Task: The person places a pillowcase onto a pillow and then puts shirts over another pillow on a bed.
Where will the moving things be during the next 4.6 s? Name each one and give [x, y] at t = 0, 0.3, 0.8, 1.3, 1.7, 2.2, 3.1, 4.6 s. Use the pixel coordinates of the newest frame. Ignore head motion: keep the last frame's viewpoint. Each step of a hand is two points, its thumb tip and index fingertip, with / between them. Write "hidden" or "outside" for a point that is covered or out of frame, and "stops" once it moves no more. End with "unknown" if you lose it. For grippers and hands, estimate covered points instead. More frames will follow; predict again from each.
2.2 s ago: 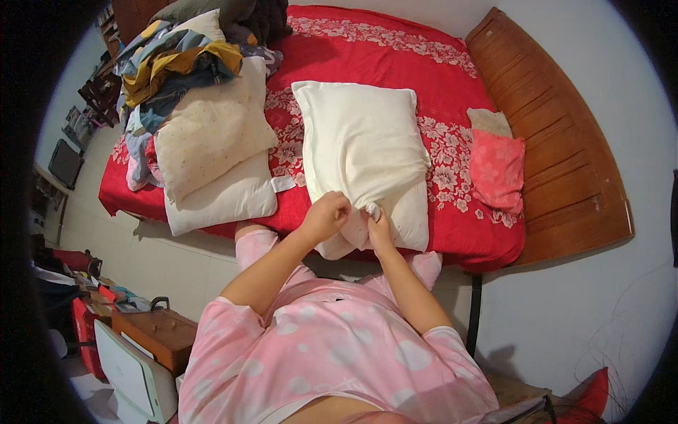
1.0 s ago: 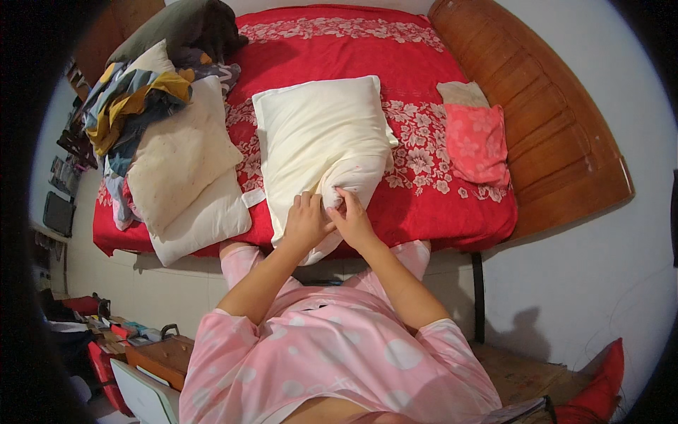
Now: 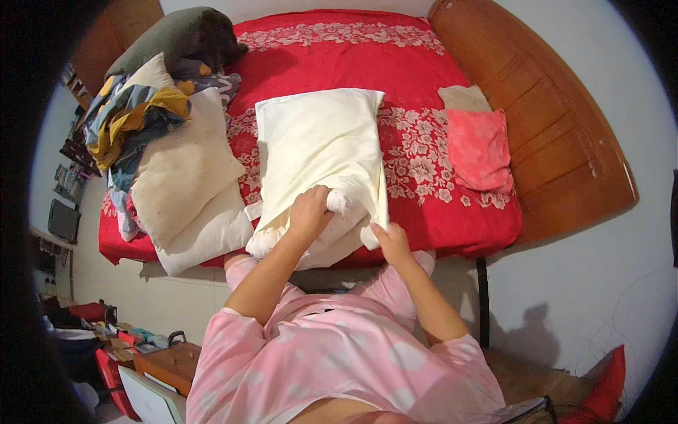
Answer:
cream and light blue pillowcase: [321, 157] [332, 165] [324, 171] [328, 172] [322, 164] [323, 143] [326, 150] [325, 165]
white dotted pillow insert: [334, 212] [348, 227] [307, 250] [307, 251] [333, 208] [333, 188] [335, 203] [296, 240]
left hand: [328, 212]/[326, 198] [343, 219]/[345, 206] [354, 254]/[370, 239] [351, 260]/[369, 251] [328, 221]/[339, 210] [314, 183]/[339, 170] [329, 196]/[348, 187] [346, 247]/[340, 239]
right hand: [374, 226]/[375, 230] [408, 248]/[413, 241] [389, 225]/[387, 223] [386, 240]/[389, 244] [370, 223]/[372, 218] [372, 200]/[375, 197] [385, 236]/[387, 226] [372, 199]/[374, 193]

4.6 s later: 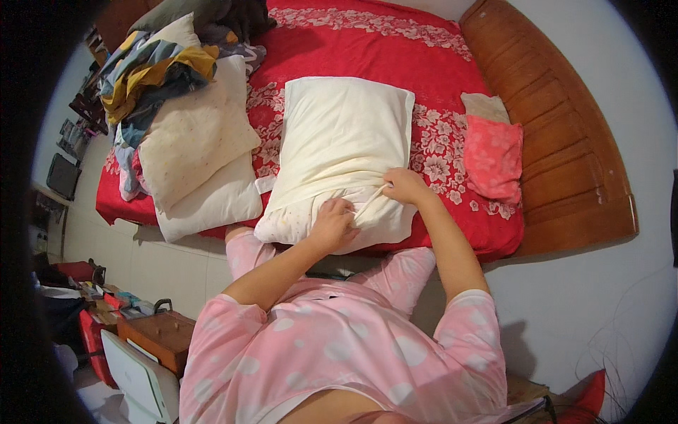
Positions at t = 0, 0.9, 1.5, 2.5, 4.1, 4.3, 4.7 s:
cream and light blue pillowcase: [345, 148] [339, 151] [347, 151] [341, 163] [332, 175] [334, 174] [328, 175]
white dotted pillow insert: [305, 219] [320, 209] [348, 201] hidden hidden hidden hidden
left hand: [355, 233]/[350, 224] [297, 230]/[292, 208] [327, 194]/[326, 181] [299, 214]/[289, 208] [289, 188]/[289, 185] [312, 206]/[313, 187] [260, 190]/[268, 177]
right hand: [387, 190]/[389, 184] [374, 198]/[372, 191] [382, 222]/[382, 216] [339, 202]/[345, 203] [359, 215]/[364, 209] [366, 201]/[369, 195] [363, 234]/[363, 226]

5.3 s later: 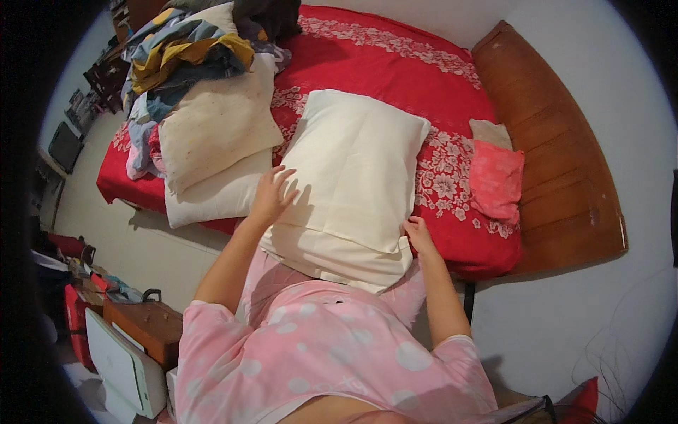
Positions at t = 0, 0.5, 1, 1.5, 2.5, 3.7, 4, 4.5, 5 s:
cream and light blue pillowcase: [347, 185] [351, 179] [431, 154] [373, 171] [356, 191] [361, 195] [362, 190] [409, 156] [491, 136]
left hand: [292, 190]/[291, 175] [323, 212]/[310, 186] [405, 199]/[398, 179] [307, 162]/[307, 158] [319, 230]/[321, 215] [318, 183]/[304, 166] [330, 169]/[311, 161] [390, 129]/[385, 126] [473, 122]/[457, 114]
right hand: [403, 222]/[409, 218] [383, 192]/[383, 191] [452, 150]/[456, 134] [311, 194]/[313, 168] [378, 245]/[381, 241] [412, 212]/[427, 212] [397, 192]/[415, 193] [453, 155]/[459, 150] [521, 137]/[533, 132]

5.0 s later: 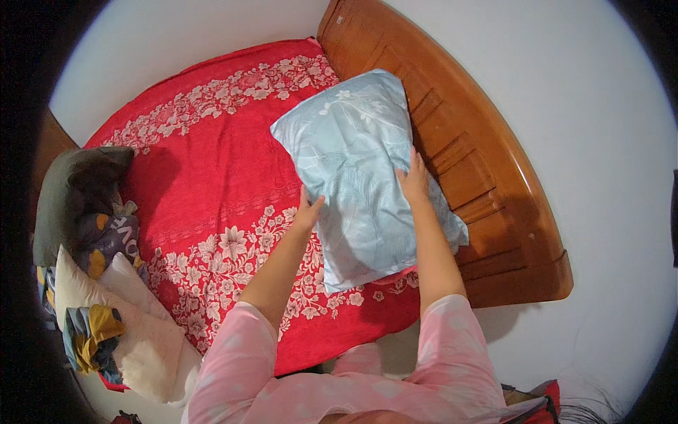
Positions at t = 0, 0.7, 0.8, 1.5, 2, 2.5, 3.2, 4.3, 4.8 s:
cream speckled pillow: [132, 337] [132, 337] [132, 337] [132, 337] [137, 331] [175, 356] [223, 374] outside outside
yellow and blue cloth: [92, 334] [92, 334] [92, 334] [92, 334] [92, 334] [92, 334] [92, 334] [267, 373] [271, 389]
left hand: [323, 197]/[306, 186] [277, 262]/[278, 258] [258, 271]/[259, 267] [170, 337]/[159, 330] [141, 357]/[133, 355] [206, 360]/[200, 348] [158, 346]/[132, 338] [227, 350]/[223, 338] [268, 373]/[255, 363]
right hand: [395, 173]/[411, 153] [316, 225]/[327, 201] [278, 242]/[283, 215] [207, 347]/[191, 335] [205, 348]/[195, 331] [219, 319]/[223, 297] [258, 312]/[268, 289] [358, 343]/[370, 325] [302, 354]/[303, 331]

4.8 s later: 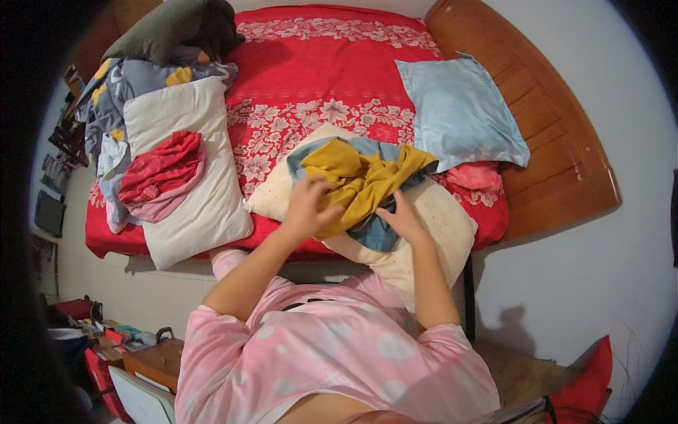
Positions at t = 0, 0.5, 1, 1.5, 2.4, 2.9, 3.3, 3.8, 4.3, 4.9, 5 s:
yellow and blue cloth: [360, 185] [352, 182] [332, 199] [345, 200] [327, 201] [340, 215] [358, 225] [333, 200] [317, 217] [292, 195] [285, 196]
left hand: [337, 209]/[331, 185] [293, 155]/[312, 152] [251, 193]/[247, 178] [320, 183]/[312, 160] [272, 176]/[279, 175] [300, 196]/[307, 172] [296, 210]/[296, 195] [219, 147]/[227, 142] [345, 192]/[340, 184] [256, 127]/[269, 125] [239, 122]/[255, 119]
right hand: [378, 213]/[388, 187] [385, 211]/[383, 190] [383, 238]/[379, 233] [376, 226]/[378, 202] [410, 176]/[409, 171] [455, 194]/[448, 190] [488, 206]/[481, 200] [458, 169]/[452, 162] [376, 154]/[355, 144] [305, 236]/[313, 204] [304, 241]/[309, 211]

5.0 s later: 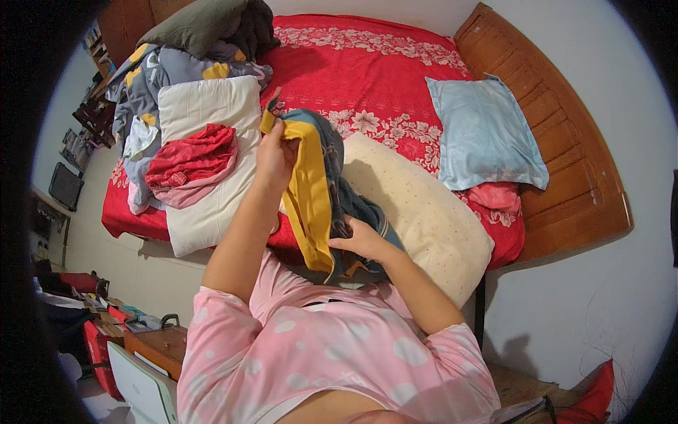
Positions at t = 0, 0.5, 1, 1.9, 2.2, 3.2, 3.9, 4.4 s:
cream speckled pillow: [418, 215] [418, 215] [418, 215] [418, 215] [418, 215] [389, 224] [392, 240] [393, 239]
yellow and blue cloth: [318, 196] [319, 195] [351, 199] [358, 159] [305, 136] [294, 158] [294, 158] [303, 156]
left hand: [279, 121]/[294, 120] [270, 117]/[285, 117] [353, 183]/[342, 149] [319, 186]/[317, 181] [274, 145]/[277, 139] [332, 223]/[334, 216] [321, 225]/[325, 215] [304, 192]/[297, 190]
right hand: [330, 242]/[336, 215] [341, 232]/[346, 218] [409, 163]/[400, 150] [392, 115]/[390, 108] [341, 97]/[356, 87] [398, 188]/[408, 182] [396, 205]/[411, 188] [373, 217]/[386, 195]

